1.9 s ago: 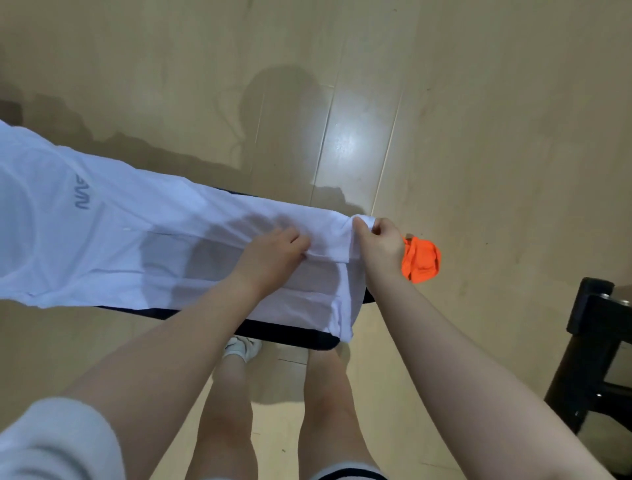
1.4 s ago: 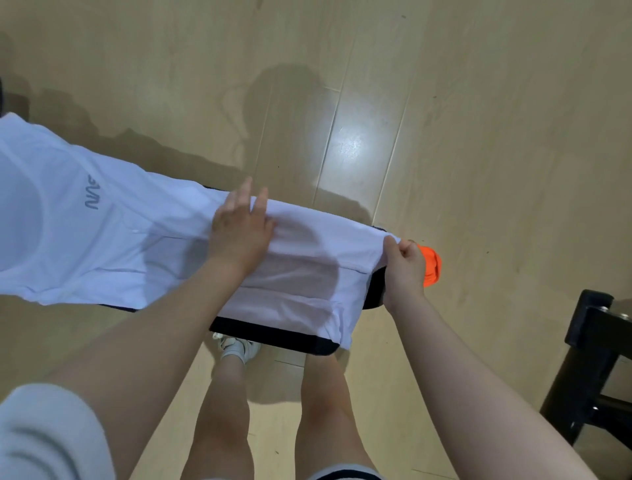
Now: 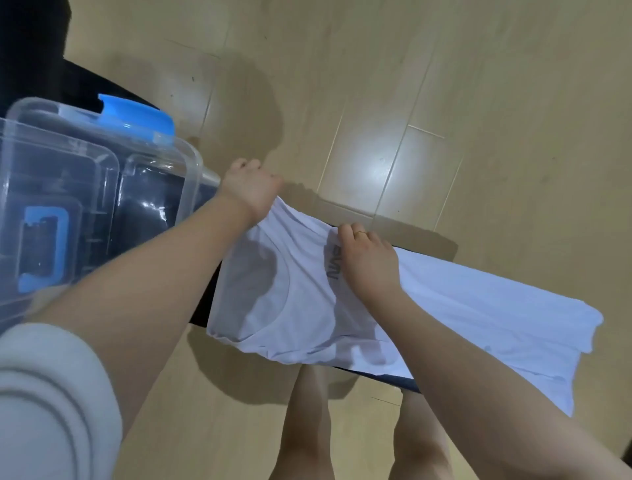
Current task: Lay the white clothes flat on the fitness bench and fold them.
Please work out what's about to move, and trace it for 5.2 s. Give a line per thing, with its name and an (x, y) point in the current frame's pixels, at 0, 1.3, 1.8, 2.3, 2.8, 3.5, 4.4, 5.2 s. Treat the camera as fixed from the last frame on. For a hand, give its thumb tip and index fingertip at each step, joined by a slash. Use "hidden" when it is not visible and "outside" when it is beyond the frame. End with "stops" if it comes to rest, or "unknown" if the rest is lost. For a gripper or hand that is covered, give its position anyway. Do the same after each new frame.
white tank top: (395, 317) (370, 295) (359, 303) (347, 318) (347, 356) (365, 378) (409, 321) (407, 321)
left hand: (259, 189)/(271, 183) (226, 332)/(218, 341) (217, 323)/(222, 319) (209, 308)/(212, 308) (220, 336)/(207, 329) (236, 357)/(222, 380) (390, 360)/(385, 363) (439, 382)/(392, 367)
right hand: (359, 274)/(352, 254) (314, 361)/(298, 341) (290, 321)/(278, 311) (245, 220)/(233, 199) (254, 230)/(244, 238) (276, 228)/(268, 237) (424, 262)/(421, 259) (501, 305)/(489, 278)

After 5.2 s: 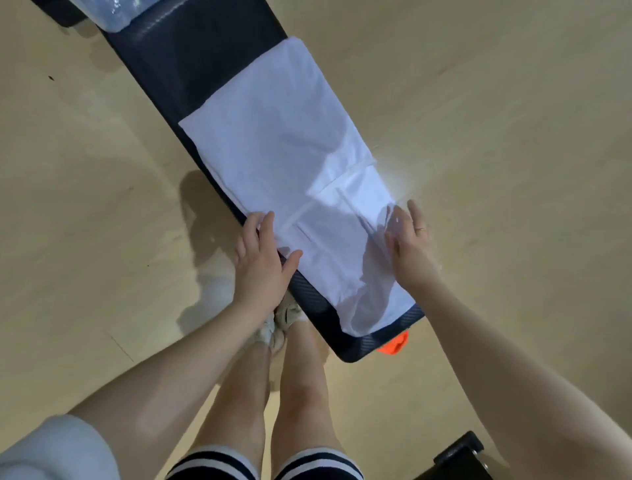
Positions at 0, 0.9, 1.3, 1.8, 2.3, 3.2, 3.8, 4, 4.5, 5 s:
white tank top: (308, 188) (329, 213) (318, 200) (284, 151) (287, 155) (278, 137) (283, 144) (280, 144) (290, 151) (290, 157)
left hand: (298, 249)/(268, 213) (361, 322)/(360, 325) (311, 272)/(300, 270) (206, 142)/(213, 139) (249, 235)/(248, 216) (181, 122)/(186, 130) (273, 226)/(270, 240) (273, 230)/(270, 237) (269, 254)/(262, 261) (287, 247)/(295, 256)
right hand: (388, 232)/(394, 210) (442, 273)/(449, 278) (415, 196)/(410, 199) (337, 90)/(330, 86) (325, 128)/(326, 122) (318, 65)/(314, 64) (374, 179)/(377, 184) (368, 169)/(369, 177) (402, 177)/(397, 176) (360, 203)/(360, 208)

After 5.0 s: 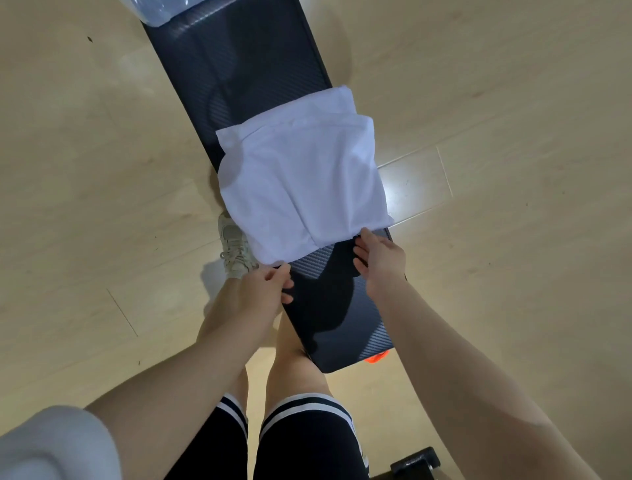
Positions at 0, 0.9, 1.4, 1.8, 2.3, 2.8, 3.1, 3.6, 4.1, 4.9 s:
white tank top: (301, 176) (301, 172) (304, 180) (298, 181) (295, 171) (295, 169) (293, 168) (291, 157) (296, 177) (312, 236)
left hand: (284, 261)/(289, 270) (278, 235)/(285, 249) (275, 257)/(267, 282) (235, 179)/(222, 191) (222, 163)/(220, 167) (207, 133)/(210, 129) (227, 141)/(226, 148) (285, 212)/(280, 163) (258, 239)/(242, 230) (241, 274)/(242, 273)
right hand: (360, 231)/(359, 236) (370, 231)/(368, 241) (395, 222)/(382, 239) (364, 163)/(366, 163) (378, 151)/(372, 160) (358, 107)/(356, 108) (359, 134)/(361, 144) (289, 178)/(302, 147) (373, 218)/(387, 204) (395, 262)/(389, 258)

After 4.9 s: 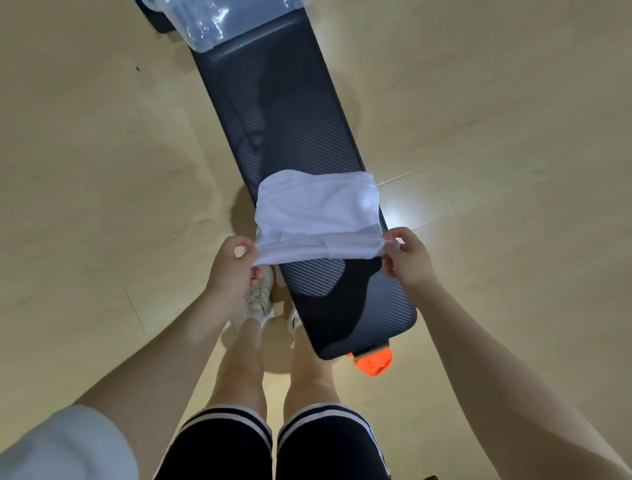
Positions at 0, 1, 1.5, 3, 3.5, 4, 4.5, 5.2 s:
white tank top: (318, 218) (310, 188) (311, 193) (309, 181) (310, 177) stops
left hand: (256, 248)/(256, 246) (268, 203)/(266, 201) (263, 198)/(262, 205) (242, 160)/(242, 161) (264, 199)/(261, 204) (259, 199)/(255, 209) (246, 178)/(242, 174) (241, 143)/(245, 151)
right hand: (390, 245)/(385, 241) (370, 208)/(369, 206) (372, 209)/(368, 215) (388, 184)/(384, 187) (364, 210)/(364, 210) (378, 201)/(376, 206) (389, 192)/(390, 187) (381, 162)/(372, 166)

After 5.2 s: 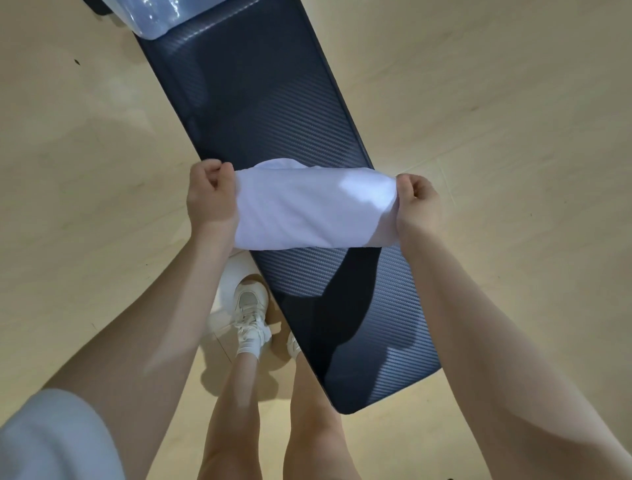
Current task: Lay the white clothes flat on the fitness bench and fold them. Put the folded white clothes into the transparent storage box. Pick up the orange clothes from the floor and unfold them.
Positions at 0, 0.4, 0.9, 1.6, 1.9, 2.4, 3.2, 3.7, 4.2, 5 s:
white tank top: (316, 207) (311, 210) (247, 154) outside outside outside outside hidden hidden hidden
orange garment: (390, 396) (390, 396) (390, 396) (390, 396) (390, 396) (390, 396) (390, 396) (390, 396) (390, 396) outside
left hand: (220, 164)/(226, 172) (248, 199)/(251, 200) (136, 147)/(180, 147) outside outside outside outside outside (384, 428)/(390, 420) outside
right hand: (403, 176)/(391, 180) (373, 210)/(373, 223) (383, 127)/(353, 138) outside outside outside (248, 137)/(248, 161) outside (378, 431)/(373, 425) outside

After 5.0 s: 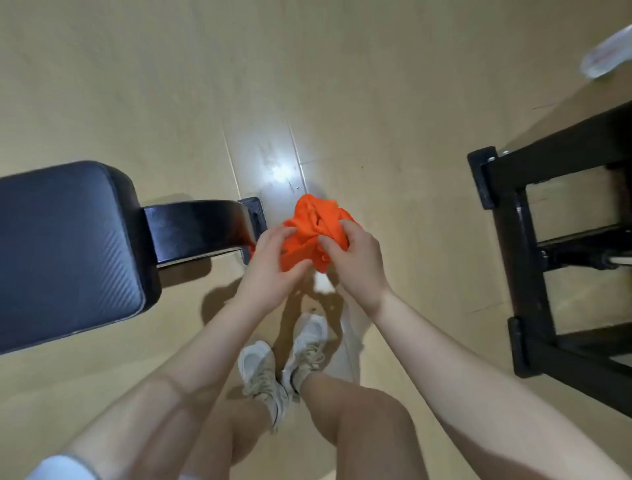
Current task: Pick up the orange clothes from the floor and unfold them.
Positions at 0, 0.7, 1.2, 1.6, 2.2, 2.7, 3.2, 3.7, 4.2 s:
orange garment: (312, 234) (356, 164) (235, 52) (226, 232) (289, 300) (295, 304) (260, 296) (276, 287) (298, 249)

